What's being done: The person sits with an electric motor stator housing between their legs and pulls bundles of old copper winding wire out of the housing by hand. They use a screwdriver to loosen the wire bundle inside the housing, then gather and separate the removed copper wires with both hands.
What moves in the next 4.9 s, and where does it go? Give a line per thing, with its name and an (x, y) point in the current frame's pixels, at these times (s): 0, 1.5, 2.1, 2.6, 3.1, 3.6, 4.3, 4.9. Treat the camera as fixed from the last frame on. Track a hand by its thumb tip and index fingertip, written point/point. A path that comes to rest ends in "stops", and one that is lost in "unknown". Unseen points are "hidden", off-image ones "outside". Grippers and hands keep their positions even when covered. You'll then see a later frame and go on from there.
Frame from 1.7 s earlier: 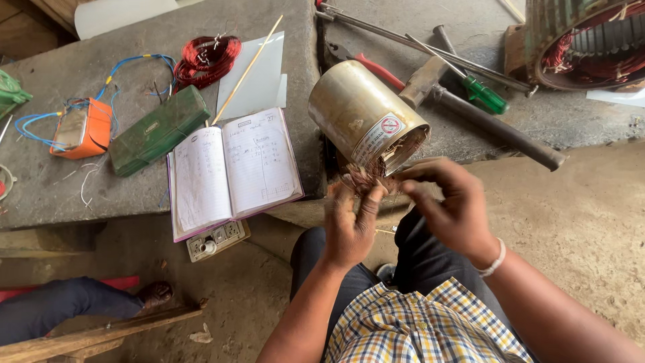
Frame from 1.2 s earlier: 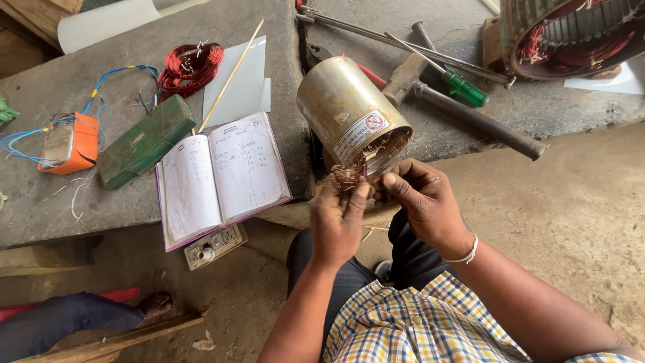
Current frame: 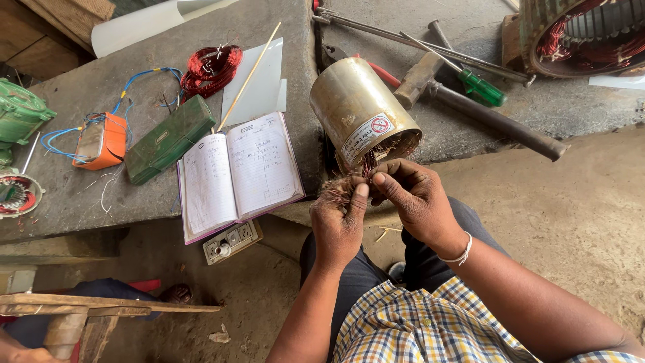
right hand: (380, 178)/(373, 181) (375, 183)/(370, 183) (384, 178)/(374, 166) (388, 175)/(385, 171) (379, 175)/(375, 178) (387, 176)/(384, 175) (389, 186)/(375, 178) (383, 172)/(382, 174)

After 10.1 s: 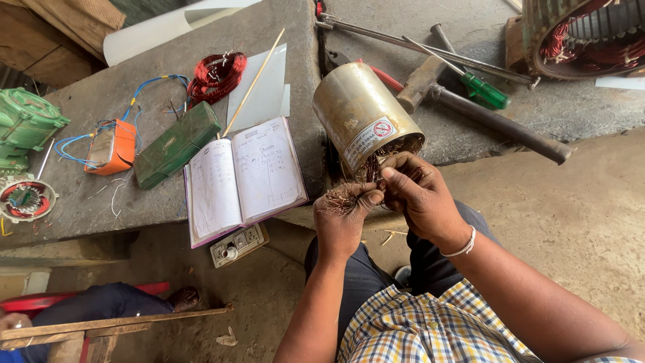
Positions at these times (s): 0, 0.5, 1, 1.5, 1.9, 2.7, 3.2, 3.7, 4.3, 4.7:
left hand: (380, 194)/(374, 192) (385, 194)/(372, 193) (387, 192)/(371, 196) (386, 194)/(373, 196) (384, 195)/(373, 193) (371, 190)/(370, 173) (374, 191)/(369, 174) (372, 198)/(358, 185) (364, 192)/(364, 187) (372, 185)/(373, 183)
right hand: (390, 170)/(384, 171) (384, 178)/(380, 180) (383, 183)/(378, 181) (385, 180)/(379, 179) (391, 176)/(386, 174) (398, 165)/(397, 175) (399, 165)/(395, 170) (411, 163)/(396, 163) (404, 157)/(386, 160) (382, 183)/(377, 181)

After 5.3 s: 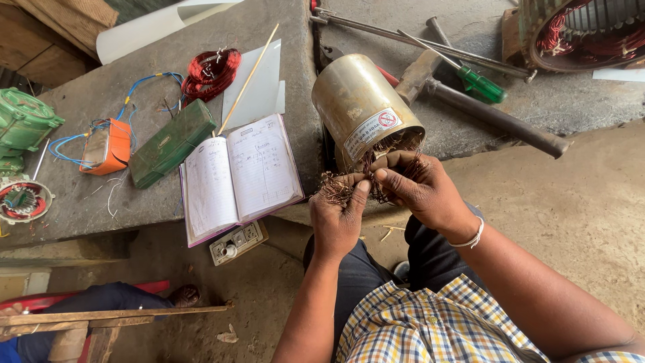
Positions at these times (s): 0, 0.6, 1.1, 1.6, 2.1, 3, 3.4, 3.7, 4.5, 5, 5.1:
bundle of old copper winding wire: (351, 186) (352, 187) (348, 189) (346, 190) (353, 190) (347, 197) stops
right hand: (382, 173)/(374, 172) (384, 172)/(382, 180) (383, 175)/(387, 187) (383, 178)/(386, 188) (382, 185)/(379, 190) (384, 184)/(384, 186) (385, 177)/(384, 182) (387, 173)/(384, 176) (378, 191)/(378, 190) (376, 195)/(375, 192) (378, 187)/(380, 189)

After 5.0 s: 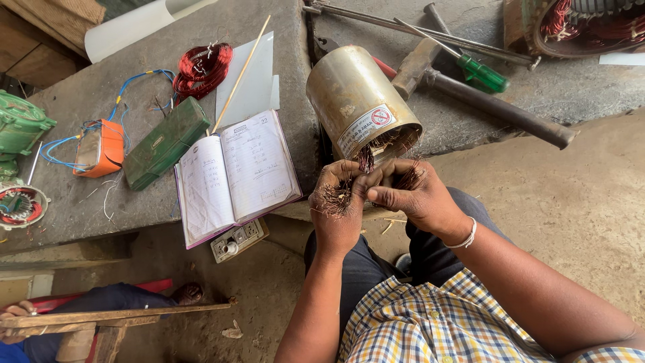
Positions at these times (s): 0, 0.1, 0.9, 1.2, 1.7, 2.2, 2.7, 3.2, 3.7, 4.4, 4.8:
bundle of old copper winding wire: (347, 192) (346, 192) (348, 193) (348, 193) (346, 193) (316, 190) (309, 196) (363, 188) (357, 189) (351, 170) (368, 164)
left hand: (365, 176)/(357, 168) (365, 177)/(353, 171) (366, 184)/(361, 181) (370, 183)/(365, 179) (365, 182)/(362, 182) (329, 179)/(335, 172) (341, 174)/(348, 171) (381, 183)/(368, 176) (366, 197)/(365, 190) (360, 180)/(359, 170) (370, 180)/(369, 172)
right hand: (375, 191)/(374, 187) (377, 183)/(380, 184) (381, 167)/(377, 166) (376, 176)/(371, 176) (377, 174)/(372, 176) (335, 181)/(335, 173) (340, 180)/(336, 164) (389, 165)/(384, 164) (408, 144)/(403, 146) (394, 163)/(393, 160) (377, 176)/(375, 172)

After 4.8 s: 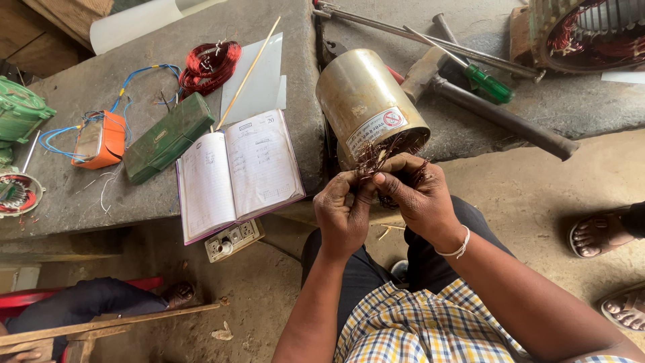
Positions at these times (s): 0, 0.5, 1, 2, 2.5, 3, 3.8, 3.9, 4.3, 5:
bundle of old copper winding wire: (371, 167) (359, 169) (352, 171) (361, 169) stops
left hand: (373, 183)/(371, 175) (359, 179)/(360, 174) (353, 179)/(355, 175) (364, 183)/(366, 179) (367, 179)/(368, 173) (362, 179)/(363, 173) (366, 176)/(367, 171) (363, 178)/(364, 167) (357, 176)/(359, 173) (361, 175)/(364, 168)
right hand: (379, 180)/(377, 176) (391, 175)/(383, 172) (398, 167)/(391, 161) (387, 173)/(384, 172) (378, 173)/(375, 166) (383, 166)/(376, 162) (378, 164)/(374, 163) (377, 165)/(372, 164) (384, 166)/(378, 163) (385, 163)/(379, 160)

